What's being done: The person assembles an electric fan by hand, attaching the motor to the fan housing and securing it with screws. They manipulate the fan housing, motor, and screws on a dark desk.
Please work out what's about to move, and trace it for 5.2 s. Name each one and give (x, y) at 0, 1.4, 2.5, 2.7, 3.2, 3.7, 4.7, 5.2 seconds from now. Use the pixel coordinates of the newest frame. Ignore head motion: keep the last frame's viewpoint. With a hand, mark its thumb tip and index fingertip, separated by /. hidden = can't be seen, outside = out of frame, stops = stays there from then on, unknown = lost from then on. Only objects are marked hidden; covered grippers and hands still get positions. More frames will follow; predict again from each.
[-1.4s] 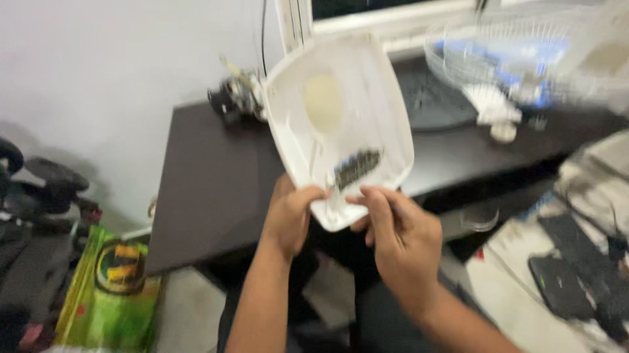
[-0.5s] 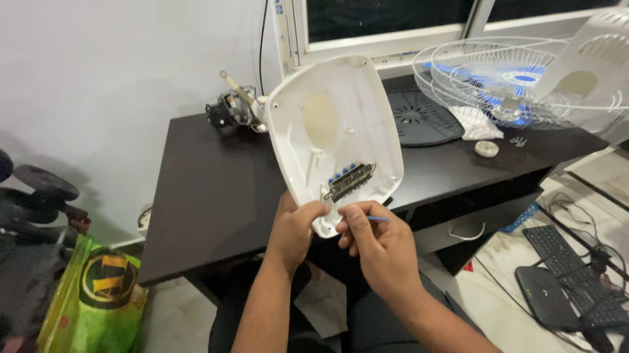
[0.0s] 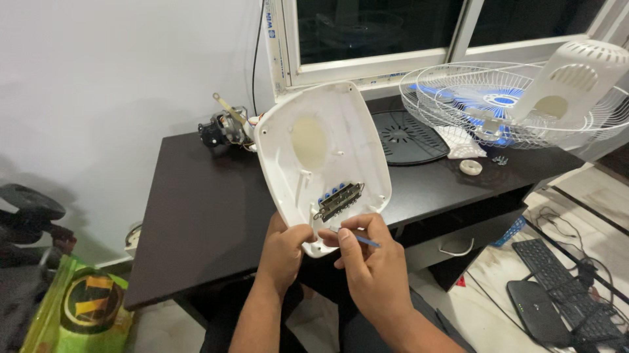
small blue screwdriver: (362, 238) (359, 239) (345, 234) (338, 233) (334, 250) (331, 233) (351, 240) hidden
left hand: (308, 232)/(314, 215) (318, 239)/(322, 229) (312, 236)/(304, 202) (312, 239)/(262, 196) (335, 252)/(328, 241) (345, 248)/(338, 240) (319, 215)/(325, 213) (317, 227)/(320, 217)
right hand: (345, 231)/(342, 230) (338, 230)/(338, 229) (335, 237)/(335, 231) (327, 236)/(328, 224) (333, 237)/(326, 225) (334, 237)/(338, 223) (333, 232)/(340, 223) (334, 230)/(340, 223)

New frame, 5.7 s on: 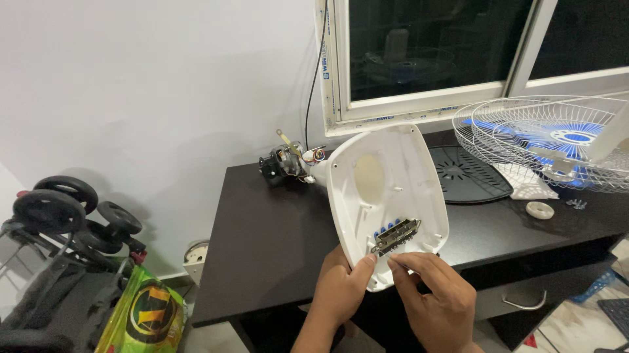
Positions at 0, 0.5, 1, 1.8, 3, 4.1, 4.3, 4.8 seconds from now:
small blue screwdriver: hidden hidden hidden (394, 266) (403, 266) (401, 276) (406, 273) (400, 271)
left hand: (369, 258)/(371, 251) (370, 263)/(325, 227) (405, 288)/(405, 270) (411, 285)/(406, 279) (365, 264)/(373, 244) (383, 270)/(375, 234) (402, 279)/(371, 226) (409, 286)/(345, 211)

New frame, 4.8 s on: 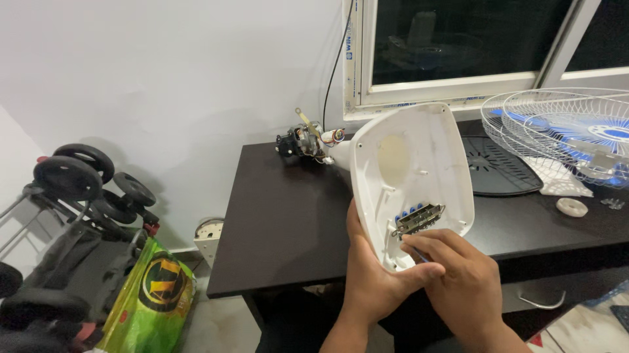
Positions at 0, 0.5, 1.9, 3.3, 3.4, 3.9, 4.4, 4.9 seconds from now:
small blue screwdriver: (423, 256) (423, 254) (450, 240) hidden hidden hidden hidden (447, 243)
left hand: (440, 270)/(369, 191) (438, 264)/(366, 193) (394, 242)/(404, 222) (391, 247)/(399, 220) (389, 248)/(395, 224) (393, 245)/(397, 227) (391, 244)/(397, 227) (398, 234)/(396, 242)
right hand: (412, 253)/(409, 238) (402, 239)/(417, 254) (428, 227)/(416, 249) (433, 252)/(429, 246) (428, 254)/(415, 244) (418, 224)/(429, 261) (421, 240)/(428, 243) (426, 239)/(427, 237)

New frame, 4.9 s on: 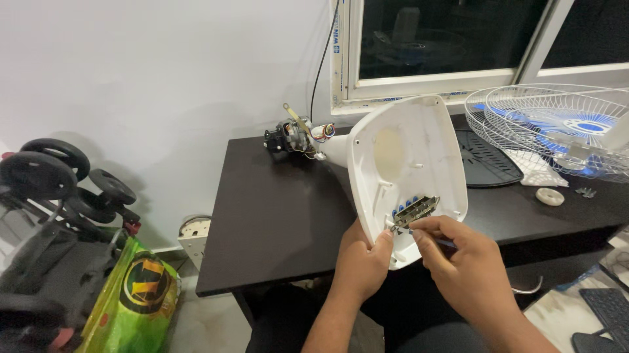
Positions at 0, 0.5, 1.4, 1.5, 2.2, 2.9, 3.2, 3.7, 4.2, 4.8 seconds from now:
small blue screwdriver: (435, 238) (432, 240) (421, 231) (420, 235) (428, 244) (434, 244) (436, 240) (429, 247) (430, 239) hidden
left hand: (388, 231)/(386, 238) (392, 234)/(392, 220) (392, 236)/(394, 226) (392, 236)/(394, 224) (396, 236)/(396, 225) (396, 236)/(395, 222) (397, 237)/(396, 237) (398, 236)/(397, 223) stops
right hand: (415, 235)/(416, 233) (412, 237)/(419, 235) (426, 237)/(419, 239) (422, 240)/(417, 244) (415, 245)/(415, 230) (411, 234)/(421, 248) (412, 232)/(417, 240) (415, 236)/(415, 232) (424, 234)/(422, 241) (414, 265)/(407, 268)

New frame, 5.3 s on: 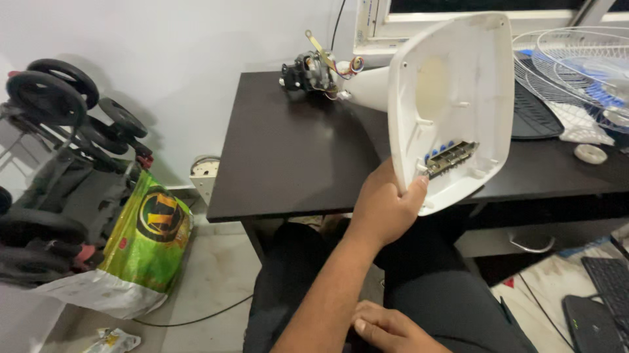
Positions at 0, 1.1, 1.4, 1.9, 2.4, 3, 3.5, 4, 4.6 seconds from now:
white plastic fan housing: (448, 110) (453, 122) (453, 122) (454, 125) (457, 126) (455, 132) (456, 129) (454, 132) (456, 135)
small blue screwdriver: hidden (455, 191) (475, 191) (461, 189) (455, 190) (448, 191) (462, 193) (464, 203) hidden
left hand: (421, 175)/(418, 159) (432, 181)/(421, 175) (432, 180)/(424, 177) (432, 182)/(424, 176) (433, 183)/(428, 172) (432, 189)/(427, 172) (432, 187)/(427, 171) (429, 190)/(423, 171) (430, 192)/(428, 169)
right hand: (357, 323)/(343, 329) (470, 198)/(465, 194) (466, 190)/(468, 182) (456, 193)/(460, 184) (457, 210)/(454, 179) (457, 184)/(464, 198) (453, 195)/(466, 184) (450, 197)/(452, 181) (447, 191)/(462, 198)

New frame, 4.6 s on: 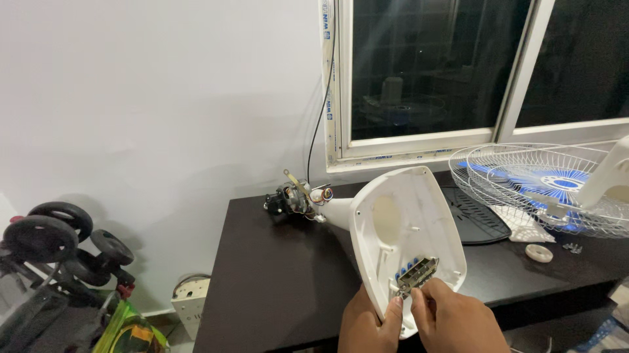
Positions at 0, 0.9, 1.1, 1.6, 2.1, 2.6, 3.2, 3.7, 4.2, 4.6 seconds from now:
small blue screwdriver: hidden hidden (417, 301) (419, 300) (427, 303) (427, 301) (428, 300) (429, 301) stops
right hand: (412, 295)/(427, 300) (412, 299)/(420, 297) (413, 307)/(417, 292) (414, 303)/(415, 288) (411, 294)/(421, 291) (417, 299)/(418, 290) (402, 289)/(412, 293) stops

